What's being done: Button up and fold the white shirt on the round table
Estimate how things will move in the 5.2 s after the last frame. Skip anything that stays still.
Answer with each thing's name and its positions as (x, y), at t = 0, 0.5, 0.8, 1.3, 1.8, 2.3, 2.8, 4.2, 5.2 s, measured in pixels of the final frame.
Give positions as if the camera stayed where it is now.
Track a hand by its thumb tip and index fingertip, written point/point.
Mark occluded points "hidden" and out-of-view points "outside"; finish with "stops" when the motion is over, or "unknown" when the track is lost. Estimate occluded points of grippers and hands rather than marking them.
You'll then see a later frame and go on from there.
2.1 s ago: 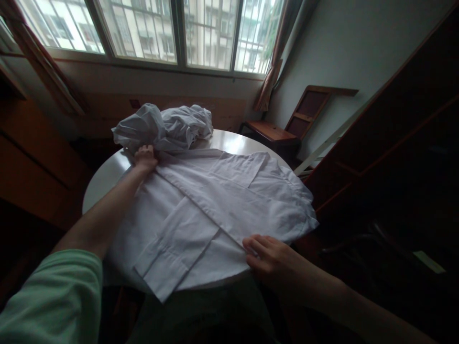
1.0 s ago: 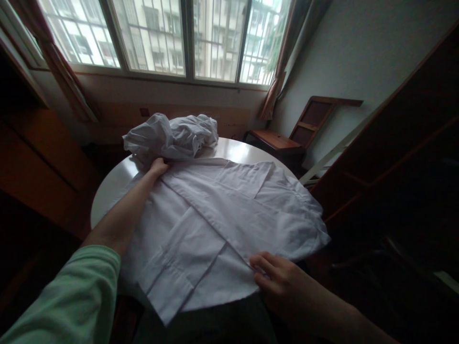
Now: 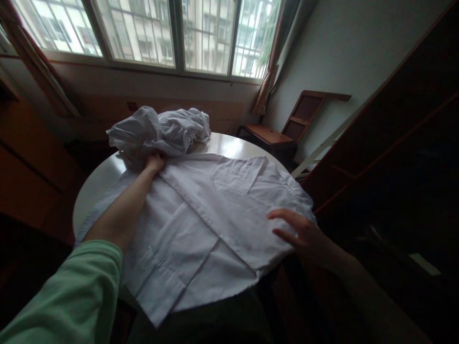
left hand: (166, 158)/(159, 155) (163, 158)/(159, 156) (163, 158)/(159, 157) (163, 158)/(160, 157) (162, 158)/(160, 158) (162, 158)/(159, 159) (163, 158)/(159, 159) (166, 169)/(165, 173) (167, 230)/(177, 210)
right hand: (273, 232)/(268, 223) (286, 210)/(293, 221) (292, 213)/(305, 227) (292, 205)/(299, 208) (235, 167)/(238, 159) (249, 162)/(255, 158) (216, 165)/(216, 162) (219, 156)/(218, 155) unknown

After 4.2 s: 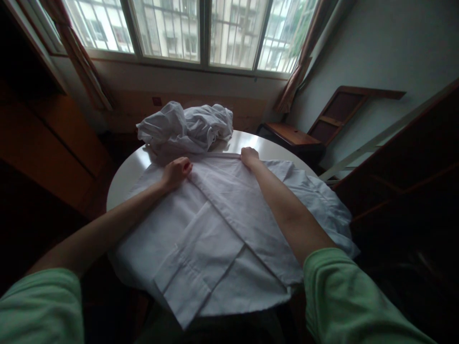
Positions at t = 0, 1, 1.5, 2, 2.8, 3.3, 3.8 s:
left hand: (191, 166)/(190, 169) (194, 230)/(203, 210) (184, 259)/(193, 253) (182, 253)/(192, 244) (193, 283)/(206, 246) (183, 312)/(212, 256) (184, 311)/(212, 259)

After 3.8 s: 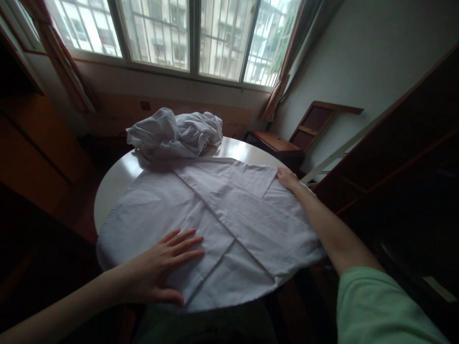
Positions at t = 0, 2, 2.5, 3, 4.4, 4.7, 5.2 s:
white button-up shirt: (214, 222) (219, 230) (216, 213) (212, 197) (215, 195) stops
left hand: (180, 306)/(206, 254) (129, 314)/(151, 275) unknown
right hand: (277, 173)/(276, 169) (337, 252)/(319, 241) (340, 235)/(329, 230) (308, 203)/(308, 203) (313, 202)/(314, 206) (309, 200)/(309, 201) (309, 196)/(307, 198)

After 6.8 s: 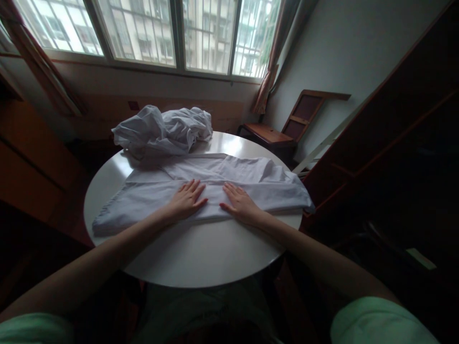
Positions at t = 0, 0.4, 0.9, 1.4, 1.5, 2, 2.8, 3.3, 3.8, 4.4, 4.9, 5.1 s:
left hand: (206, 199)/(203, 186) (157, 197)/(157, 186) (142, 198)/(143, 186) (140, 199)/(142, 187) (141, 198)/(143, 186) (141, 198)/(143, 187) (142, 198)/(143, 186) (172, 191)/(173, 180) (216, 191)/(217, 181) (203, 173)/(204, 161) (160, 160)/(160, 161) (146, 157)/(145, 158)
right hand: (219, 204)/(220, 189) (257, 195)/(257, 183) (302, 189)/(301, 187) (317, 208)/(314, 204) (317, 206)/(316, 202) (320, 206)/(321, 204) (313, 210)/(318, 206) (300, 184)/(304, 181) (231, 158)/(233, 154) (237, 165)/(235, 165) (258, 178)/(256, 178) (278, 173)/(276, 174)

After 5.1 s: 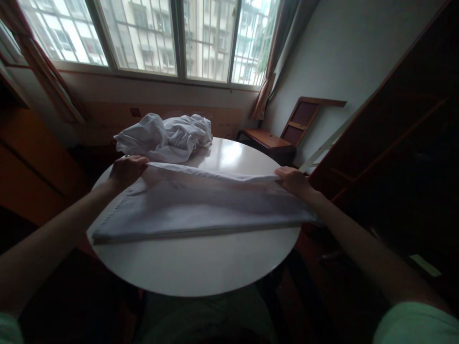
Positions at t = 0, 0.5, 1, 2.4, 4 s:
left hand: (147, 164)/(146, 164) (132, 213)/(132, 215) (129, 220)/(126, 215) (114, 225)/(119, 220) (131, 180)/(128, 182)
right hand: (277, 179)/(275, 180) (299, 209)/(293, 206) (303, 200)/(299, 196) (300, 203)/(303, 199) (289, 184)/(295, 189)

